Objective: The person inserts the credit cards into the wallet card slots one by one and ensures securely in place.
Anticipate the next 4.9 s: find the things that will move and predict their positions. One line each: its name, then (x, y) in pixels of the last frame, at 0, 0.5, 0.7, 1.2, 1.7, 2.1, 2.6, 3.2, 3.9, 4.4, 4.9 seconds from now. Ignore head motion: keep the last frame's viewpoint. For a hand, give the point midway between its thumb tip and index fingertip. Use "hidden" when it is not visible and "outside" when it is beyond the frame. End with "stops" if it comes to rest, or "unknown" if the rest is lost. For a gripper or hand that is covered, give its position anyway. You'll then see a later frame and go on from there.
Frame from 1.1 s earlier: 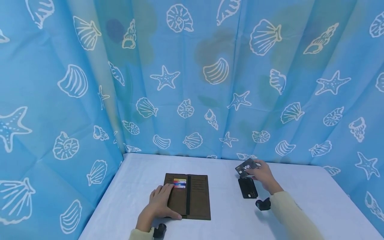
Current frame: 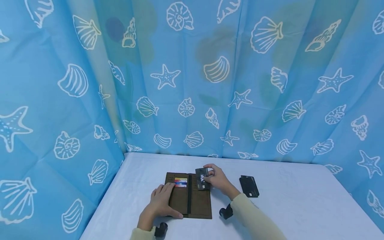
black VIP card: (203, 179) (199, 180) (199, 181) (200, 182) (200, 184) (200, 186) (200, 189) stops
right hand: (207, 170) (203, 172) (203, 174) (203, 176) (203, 179) (203, 182) (203, 187) (202, 189) (201, 189) (205, 186) (226, 180)

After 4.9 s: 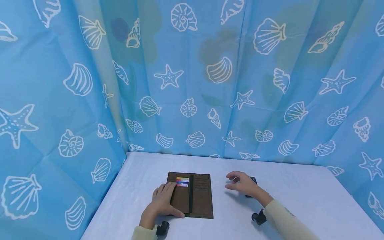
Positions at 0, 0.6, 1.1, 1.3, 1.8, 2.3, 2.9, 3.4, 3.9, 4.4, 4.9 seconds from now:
black card with chip: (252, 186) (251, 187) (248, 183) (248, 182) (252, 178) (247, 178) (234, 174) (224, 174) (214, 174) (209, 174) (206, 175)
right hand: (227, 180) (245, 179) (249, 180) (249, 180) (252, 179) (250, 175) (239, 164) (228, 165) (218, 164) (213, 165) (210, 165)

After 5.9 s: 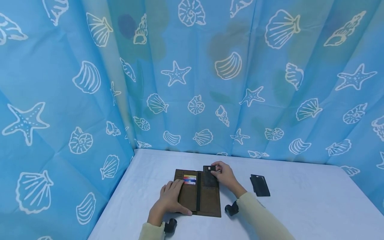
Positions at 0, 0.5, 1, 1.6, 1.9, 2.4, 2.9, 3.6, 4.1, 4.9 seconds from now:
black card with chip: (210, 175) (208, 175) (209, 177) (209, 180) (209, 181) (209, 183) (208, 184) stops
right hand: (214, 166) (211, 166) (213, 169) (212, 173) (213, 176) (212, 179) (211, 180) (210, 183) (210, 183) (225, 182)

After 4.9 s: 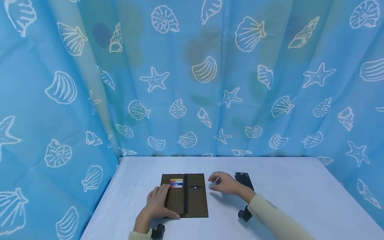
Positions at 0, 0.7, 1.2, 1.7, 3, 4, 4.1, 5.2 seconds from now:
glossy black card: (245, 181) (245, 181) (244, 182) (244, 180) (243, 177) (242, 177) (242, 176) (235, 162)
right hand: (211, 182) (234, 175) (243, 175) (243, 176) (243, 176) (243, 175) (243, 175) (237, 161)

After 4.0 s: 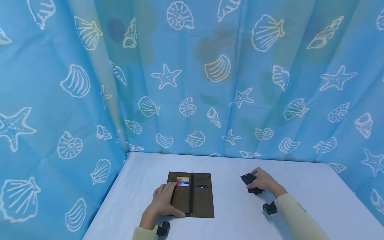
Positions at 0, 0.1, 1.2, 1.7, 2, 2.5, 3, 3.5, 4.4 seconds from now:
glossy black card: (250, 179) (250, 179) (243, 164) (232, 163) (227, 164) (219, 165) (215, 168) (211, 167) (201, 175)
right hand: (251, 177) (251, 177) (245, 163) (235, 155) (231, 157) (224, 158) (220, 160) (215, 161) (205, 167)

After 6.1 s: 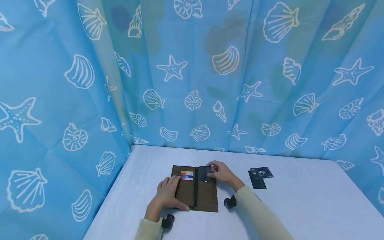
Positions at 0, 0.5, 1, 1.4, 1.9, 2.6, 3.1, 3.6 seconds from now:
right hand: (210, 168) (210, 170) (210, 173) (210, 174) (210, 174) (210, 174) (210, 175) (223, 171)

